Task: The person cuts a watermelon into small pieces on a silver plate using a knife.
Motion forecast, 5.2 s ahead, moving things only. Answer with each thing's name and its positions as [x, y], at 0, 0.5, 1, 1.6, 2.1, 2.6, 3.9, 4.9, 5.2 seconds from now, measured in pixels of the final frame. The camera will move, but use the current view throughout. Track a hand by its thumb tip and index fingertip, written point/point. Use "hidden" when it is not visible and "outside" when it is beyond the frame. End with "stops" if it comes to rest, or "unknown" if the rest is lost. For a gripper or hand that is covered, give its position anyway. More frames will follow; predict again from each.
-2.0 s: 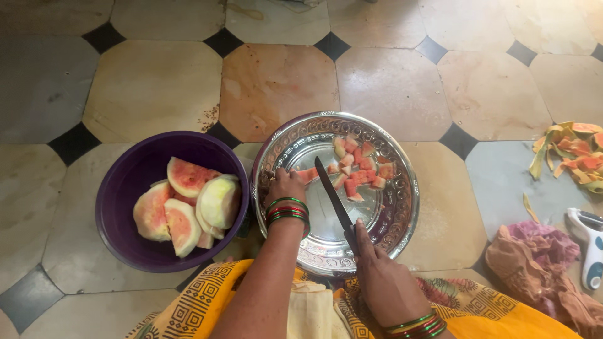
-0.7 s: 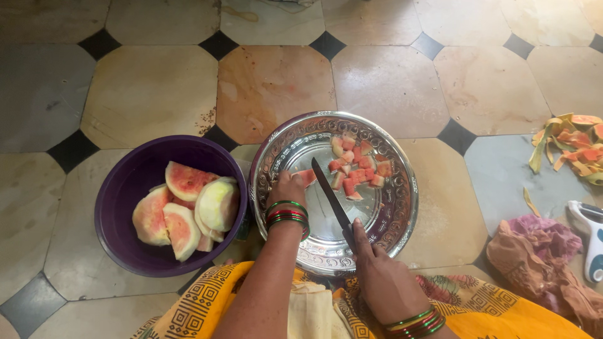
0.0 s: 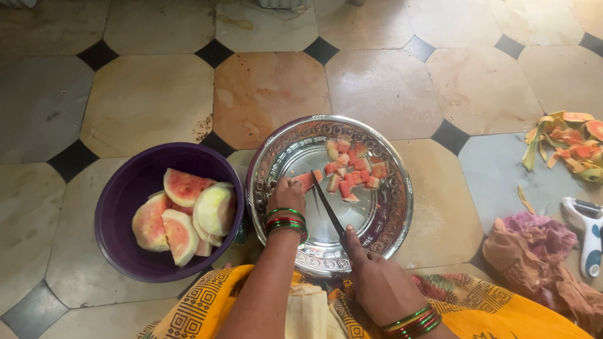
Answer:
left hand: [297, 180]/[295, 184] [294, 180]/[291, 179] [295, 179]/[296, 184] [295, 186]/[296, 188] [305, 200]/[298, 186] [302, 201]/[303, 180] [290, 190]/[292, 179] stops
right hand: [358, 275]/[352, 222] [357, 265]/[356, 219] [357, 278]/[352, 226] [360, 261]/[359, 217] [350, 263]/[350, 220] [353, 264]/[348, 222] [355, 267]/[351, 220] [362, 269]/[355, 222] [362, 268]/[347, 222]

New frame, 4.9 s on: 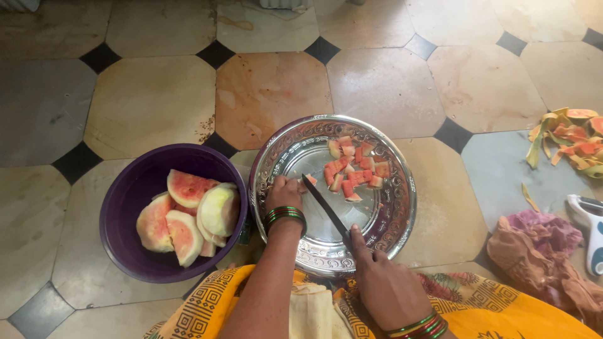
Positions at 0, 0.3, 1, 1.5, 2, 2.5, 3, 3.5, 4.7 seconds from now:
dark-bladed kitchen knife: [335, 221] [333, 223] [327, 222] [327, 225] [344, 213] [325, 223] [323, 224] [324, 229] [325, 238]
thin red watermelon strip: [303, 184] [299, 184] [298, 190] [297, 187] [298, 189] [298, 194] [295, 194] [295, 193] [289, 216]
left hand: [291, 184]/[294, 186] [293, 188]/[297, 185] [296, 193]/[294, 188] [294, 194]/[299, 190] [299, 197]/[296, 190] [296, 197]/[296, 190] [294, 198]/[295, 190] [293, 199]/[294, 192] [251, 209]/[246, 193]
right hand: [365, 270]/[357, 223] [365, 269]/[350, 223] [355, 271]/[345, 223] [359, 276]/[346, 227] [369, 265]/[361, 218] [353, 273]/[343, 226] [346, 270]/[341, 226] [350, 276]/[342, 236] [354, 271]/[348, 237]

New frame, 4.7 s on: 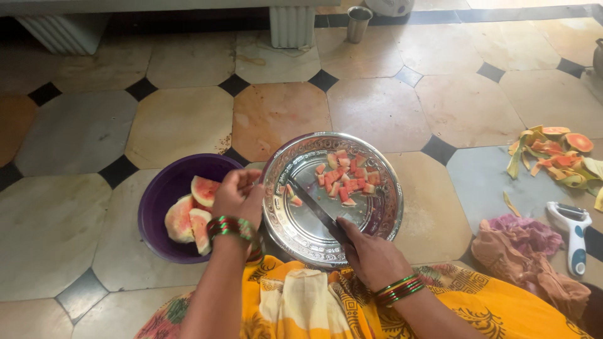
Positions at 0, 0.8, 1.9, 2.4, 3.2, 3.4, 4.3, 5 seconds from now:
dark-bladed kitchen knife: [323, 217] [346, 208] [372, 192] [366, 179] [370, 177] [364, 180] [354, 186] [348, 188]
thin red watermelon strip: [293, 196] [311, 178] hidden hidden hidden hidden hidden hidden
pale rounded watermelon slice: [235, 200] [235, 200] [235, 200] [235, 200] [228, 176] [279, 192] [326, 189] [322, 201]
left hand: [262, 188]/[258, 176] [245, 177]/[243, 174] [233, 174]/[230, 170] [201, 180]/[198, 178] [236, 172]/[209, 172] [283, 187]/[259, 175] [338, 215]/[335, 191] [312, 203]/[302, 185]
right hand: [347, 245]/[343, 217] [365, 238]/[363, 210] [398, 223]/[389, 198] [389, 204]/[389, 185] [394, 202]/[390, 181] [389, 207]/[386, 186] [379, 214]/[377, 191] [372, 217]/[374, 196]

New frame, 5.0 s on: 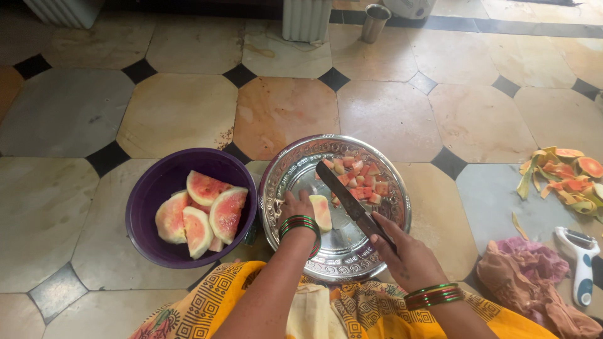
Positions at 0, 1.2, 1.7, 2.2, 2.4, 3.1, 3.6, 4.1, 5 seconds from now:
dark-bladed kitchen knife: [351, 205] [337, 222] [336, 240] [338, 264] [348, 249] [332, 224] [332, 221] [325, 224] [324, 229]
pale rounded watermelon slice: [320, 213] [313, 203] [310, 201] [311, 201] [309, 202] [311, 205] [313, 203] [314, 201] [313, 198]
right hand: [375, 238]/[378, 215] [354, 262]/[351, 224] [365, 290]/[356, 245] [365, 309]/[348, 271] [375, 300]/[372, 258] [352, 261]/[350, 226] [352, 262]/[348, 224] [341, 261]/[339, 226] [347, 269]/[339, 229]

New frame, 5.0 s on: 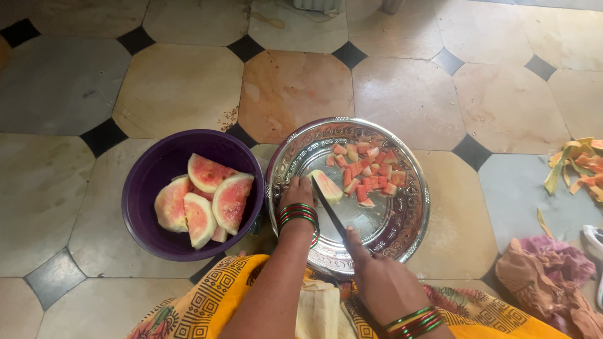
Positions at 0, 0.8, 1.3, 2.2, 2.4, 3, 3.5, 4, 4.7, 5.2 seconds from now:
dark-bladed kitchen knife: [337, 224] [353, 259] [391, 209] [384, 208] [387, 208] [380, 213] [378, 213] [376, 212] [378, 216] [374, 218]
pale rounded watermelon slice: [324, 187] [324, 186] [325, 189] [333, 203] [336, 203] [336, 197] [337, 194] stops
left hand: [312, 201]/[307, 185] [309, 198]/[305, 179] [318, 191]/[310, 174] [331, 211]/[317, 194] [330, 215]/[321, 195] [339, 199]/[320, 184] [340, 196]/[324, 183] [340, 194]/[321, 180] [331, 203]/[323, 175] [330, 195]/[316, 178]
right hand: [361, 269]/[353, 224] [392, 307]/[382, 261] [407, 250]/[412, 216] [399, 248]/[402, 216] [399, 246]/[404, 216] [398, 253]/[400, 221] [394, 253]/[398, 220] [394, 253]/[396, 220] [395, 253]/[398, 224] [393, 254]/[394, 227]

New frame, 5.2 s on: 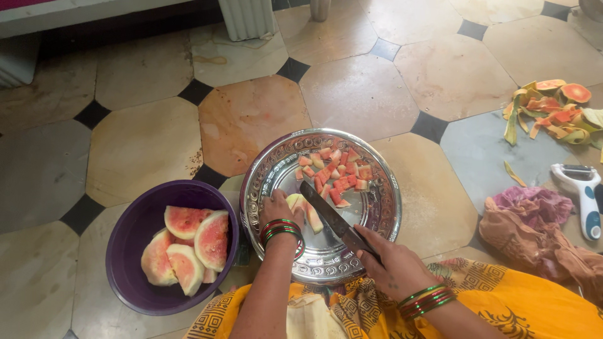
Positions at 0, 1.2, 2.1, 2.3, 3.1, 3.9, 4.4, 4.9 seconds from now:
dark-bladed kitchen knife: [337, 224] [325, 231] [319, 239] [321, 237] [331, 228] [322, 236] [325, 234] [318, 234]
pale rounded watermelon slice: [300, 207] [309, 210] [315, 211] [315, 211] [308, 211] [302, 212] [292, 202] [292, 208]
small pale watermelon wedge: hidden hidden [280, 200] [281, 196] [278, 194] [278, 194] [279, 181] [279, 180]
left hand: [300, 210]/[284, 197] [305, 211]/[289, 208] [276, 197]/[274, 200] [275, 200]/[257, 188] [309, 214]/[298, 213] [303, 214]/[292, 213] [279, 209]/[277, 198] [294, 215]/[279, 200]
right hand: [361, 255]/[359, 227] [351, 273]/[343, 232] [351, 288]/[340, 245] [346, 280]/[340, 238] [358, 266]/[350, 226] [350, 281]/[342, 242] [352, 275]/[344, 234] [344, 271]/[333, 230]

